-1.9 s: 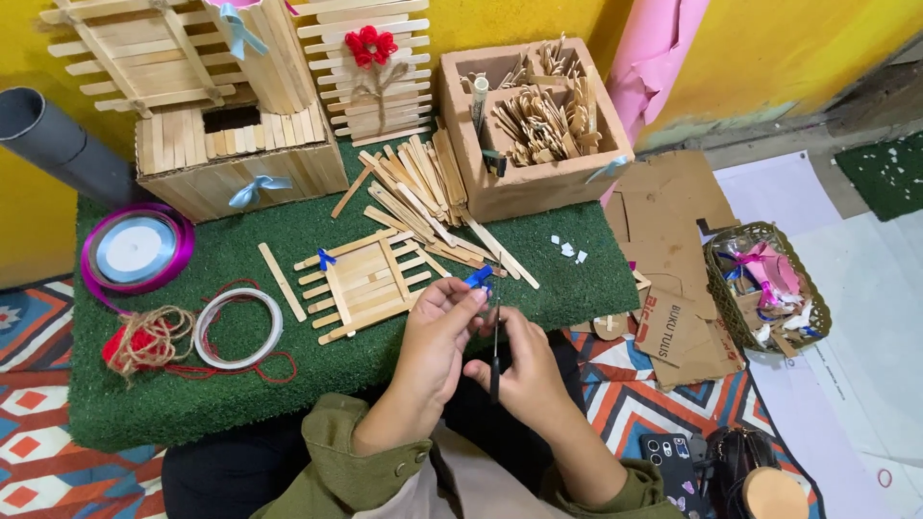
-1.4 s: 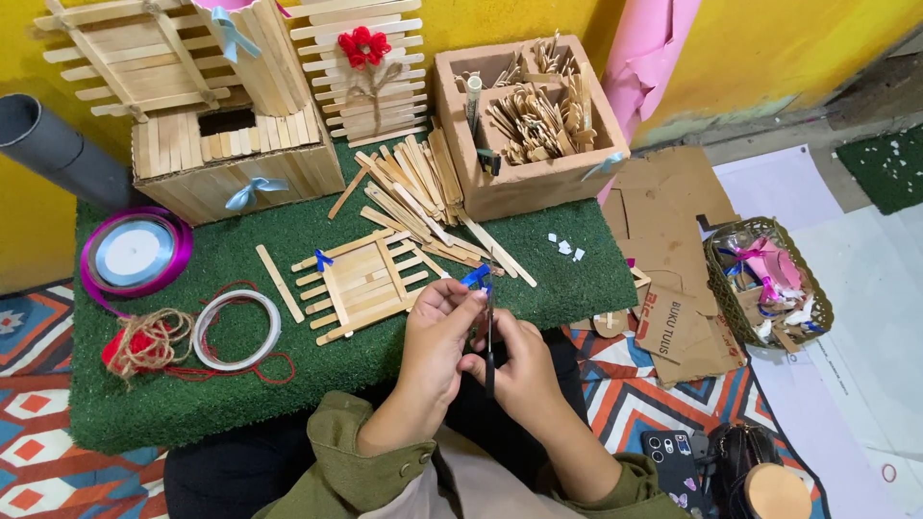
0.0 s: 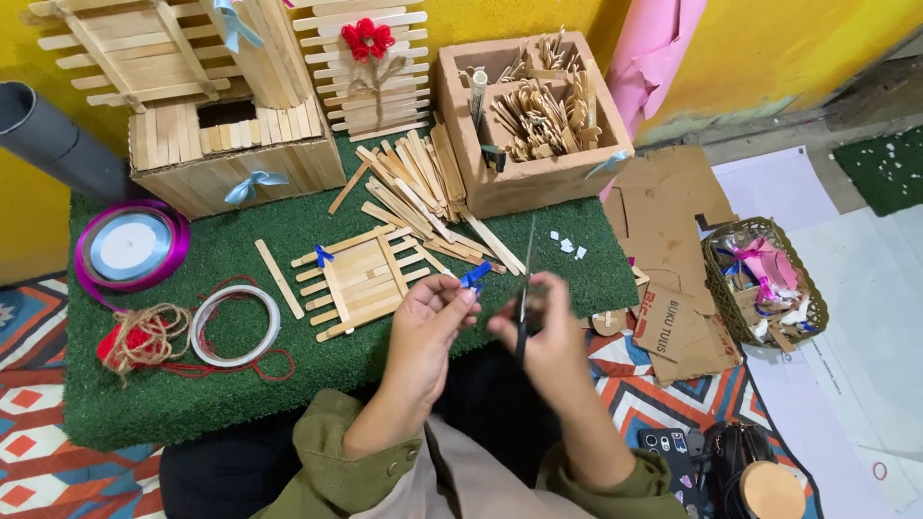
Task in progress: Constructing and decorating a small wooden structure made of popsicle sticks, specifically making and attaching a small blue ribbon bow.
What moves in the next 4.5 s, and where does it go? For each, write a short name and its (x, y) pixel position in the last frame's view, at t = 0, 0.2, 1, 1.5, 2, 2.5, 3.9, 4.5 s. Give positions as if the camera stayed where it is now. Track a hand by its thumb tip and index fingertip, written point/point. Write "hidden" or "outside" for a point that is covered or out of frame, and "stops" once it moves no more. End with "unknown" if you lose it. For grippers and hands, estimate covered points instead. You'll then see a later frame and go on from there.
black-handled scissors: (524, 300) (552, 277) (547, 283) stops
small dark blue ribbon bow: (470, 288) (451, 288) (443, 331) (438, 339) (423, 338) (422, 340) (446, 349) (430, 331)
left hand: (471, 295)/(456, 284) (447, 295)/(441, 287) (436, 352)/(433, 337) (429, 357)/(429, 350) (419, 351)/(420, 346) (420, 362)/(416, 352) (433, 363)/(437, 360) (414, 345)/(427, 337)
right hand: (486, 323)/(529, 282) (529, 299)/(566, 283) (450, 344)/(451, 340) (445, 347)/(444, 344) (428, 353)/(428, 340) (430, 356)/(430, 343) (462, 344)/(462, 337) (595, 258)/(593, 250)

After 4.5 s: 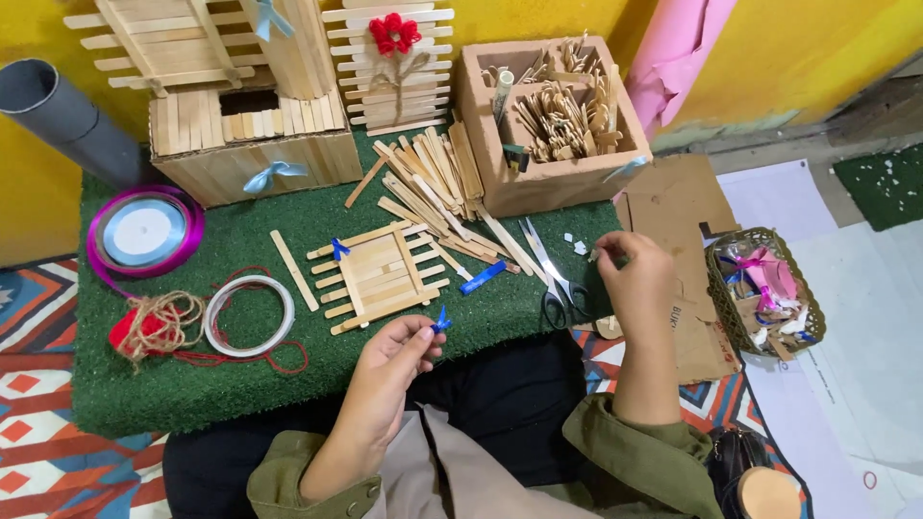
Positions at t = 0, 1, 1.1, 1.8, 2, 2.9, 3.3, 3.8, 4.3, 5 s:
small dark blue ribbon bow: (441, 321) (439, 316) (439, 313) (443, 348) (434, 342) (380, 307) (378, 291) (385, 228) stops
left hand: (426, 335)/(438, 327) (434, 339)/(442, 325) (434, 343)/(439, 325) (434, 362)/(433, 361) (426, 357)/(424, 355) (382, 338)/(383, 310) (388, 333)/(386, 290) (374, 309)/(349, 284) (373, 307)/(347, 292) (374, 309)/(348, 296)
right hand: (604, 255)/(602, 247) (439, 325)/(441, 319) (441, 326)/(442, 318) (456, 331)/(446, 334) (442, 350)/(443, 328) (386, 298)/(385, 291) (384, 287)/(383, 277) (391, 219)/(396, 219) stops

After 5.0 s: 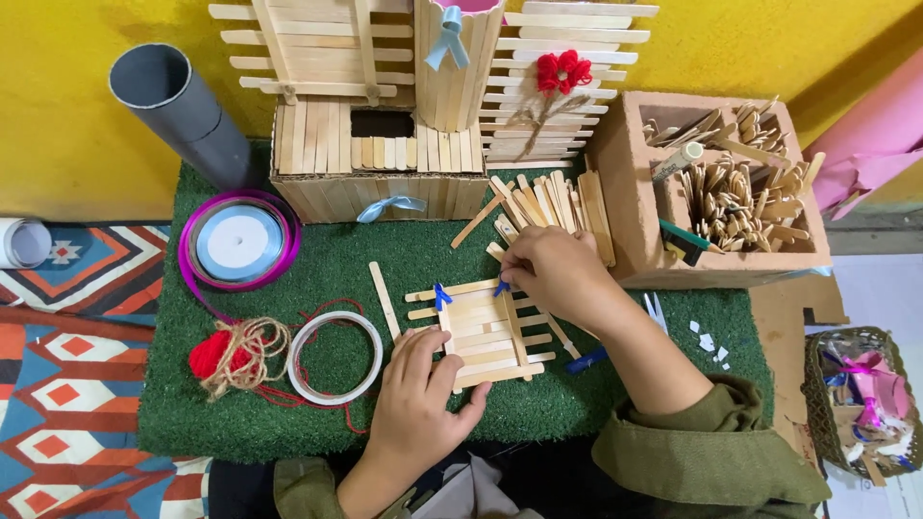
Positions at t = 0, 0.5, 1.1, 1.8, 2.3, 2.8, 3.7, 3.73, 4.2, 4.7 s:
small dark blue ribbon bow: (502, 287) (500, 287) (504, 282) (499, 287) (512, 291) (530, 300) stops
left hand: (481, 383)/(458, 365) (483, 381)/(457, 365) (482, 382)/(459, 367) (480, 384)/(456, 368) (487, 391)/(455, 351) (488, 394)/(420, 337) (491, 393)/(422, 319) (491, 393)/(422, 319) (488, 392)/(434, 321) (486, 393)/(457, 324)
right hand: (509, 278)/(511, 281) (507, 279)/(512, 276) (542, 284)/(518, 284) (550, 310)/(503, 277) (508, 318)/(514, 280) (530, 314)/(530, 299) (448, 323)/(446, 299) (450, 320)/(447, 300) (544, 309)/(540, 276) (535, 311)/(530, 291)

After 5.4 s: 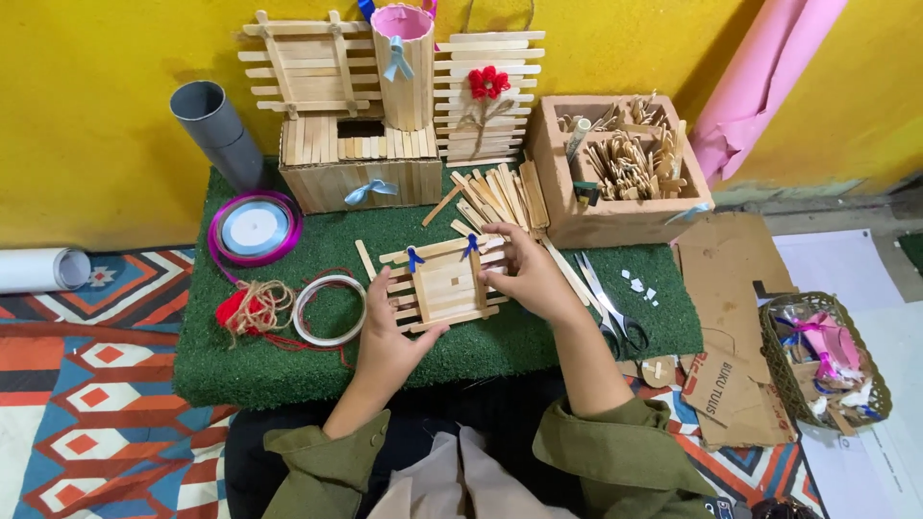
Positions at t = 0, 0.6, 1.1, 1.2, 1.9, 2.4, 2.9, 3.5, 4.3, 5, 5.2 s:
small dark blue ribbon bow: (472, 247) (471, 246) (404, 176) (392, 148) (383, 77) (407, 208) (404, 206) (400, 207) (392, 211) (473, 137) (483, 185)
square popsicle stick frame with blue bows: (446, 284) (443, 283) (384, 226) (367, 198) (343, 113) (378, 258) (377, 256) (376, 258) (368, 260) (442, 181) (462, 230)
left hand: (442, 324)/(381, 265) (430, 317)/(366, 250) (411, 314)/(324, 257) (404, 306)/(338, 253) (396, 304)/(357, 251) (391, 297)/(391, 267) (390, 297)/(394, 273) (388, 297)/(389, 272) (382, 297)/(385, 271) (414, 336)/(404, 336) (419, 335)/(413, 333)
right hand: (482, 278)/(484, 229) (485, 273)/(477, 230) (423, 189)/(414, 174) (411, 159)/(400, 145) (391, 95)/(391, 81) (420, 232)/(410, 216) (424, 57)/(414, 24) (422, 52)/outside (444, 220)/(428, 210) (481, 183)/(480, 172) (494, 229)/(494, 217)

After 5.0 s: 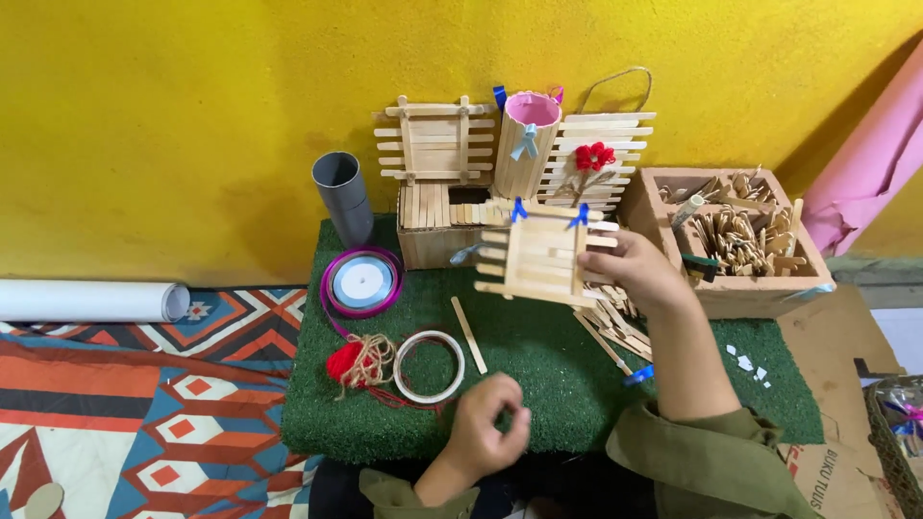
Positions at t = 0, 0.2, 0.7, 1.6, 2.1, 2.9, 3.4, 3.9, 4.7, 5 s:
small dark blue ribbon bow: (580, 216) (583, 260) (613, 293) (511, 253) (468, 245) (474, 249) (478, 244) (487, 238) (500, 235) (482, 236)
square popsicle stick frame with blue bows: (545, 255) (559, 302) (582, 330) (479, 281) (441, 269) (447, 270) (449, 266) (456, 263) (467, 260) (449, 258)
single popsicle stick: (469, 334) (469, 334) (476, 331) (571, 365) stops
stacked light blue and magenta ribbon spools: (361, 281) (361, 281) (361, 281) (361, 281) (361, 281) (361, 281) (361, 281) (361, 281) (357, 303) (358, 315)
left hand: (522, 413)/(515, 414) (530, 414)/(526, 412) (490, 385)/(483, 361) (449, 343)/(421, 314) (473, 364)/(438, 326) (473, 365)/(440, 327) (473, 367)/(445, 329) (441, 360)/(436, 345) (380, 339)/(351, 279) (388, 340)/(356, 280)
right hand: (586, 261)/(582, 248) (595, 305)/(591, 292) (620, 338)/(617, 315) (517, 290)/(514, 270) (476, 275)/(475, 258) (483, 273)/(481, 250) (487, 266)/(484, 244) (492, 261)/(492, 234) (504, 257)/(504, 238) (485, 256)/(488, 233)

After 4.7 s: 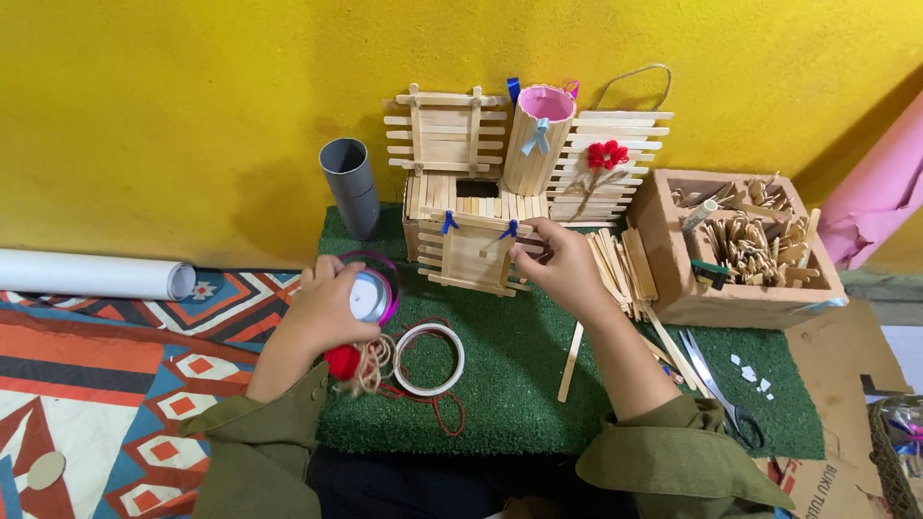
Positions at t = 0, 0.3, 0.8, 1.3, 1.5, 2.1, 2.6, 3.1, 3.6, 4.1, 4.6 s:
small dark blue ribbon bow: (511, 229) (493, 230) (433, 239) (456, 209) (474, 199) (427, 231) stops
square popsicle stick frame with blue bows: (476, 254) (457, 251) (405, 252) (420, 233) (440, 224) (399, 245) stops
stacked light blue and magenta ribbon spools: (363, 293) (364, 305) (359, 322) stops
light blue ribbon bow: (491, 245) (491, 245) (491, 245) (491, 245) (491, 245) (491, 245) (491, 245) (491, 245) (486, 247) (475, 249) (527, 364)
left hand: (385, 330)/(359, 268) (393, 331)/(363, 270) (382, 290)/(362, 260) (358, 212)/(338, 168) (343, 191)/(332, 180) (333, 231)/(277, 203) (362, 253)/(341, 243) (382, 259)/(352, 259) (368, 261)/(319, 241) (505, 412)/(492, 392) (509, 408)/(494, 353)
right hand: (514, 253)/(514, 233) (495, 250)/(499, 228) (437, 258)/(446, 235) (459, 236)/(466, 212) (476, 228)/(483, 204) (432, 251)/(445, 229) (471, 251)/(484, 231) (514, 264)/(515, 254) (484, 241)/(481, 247) (482, 248)/(478, 236) (525, 373)/(523, 353)

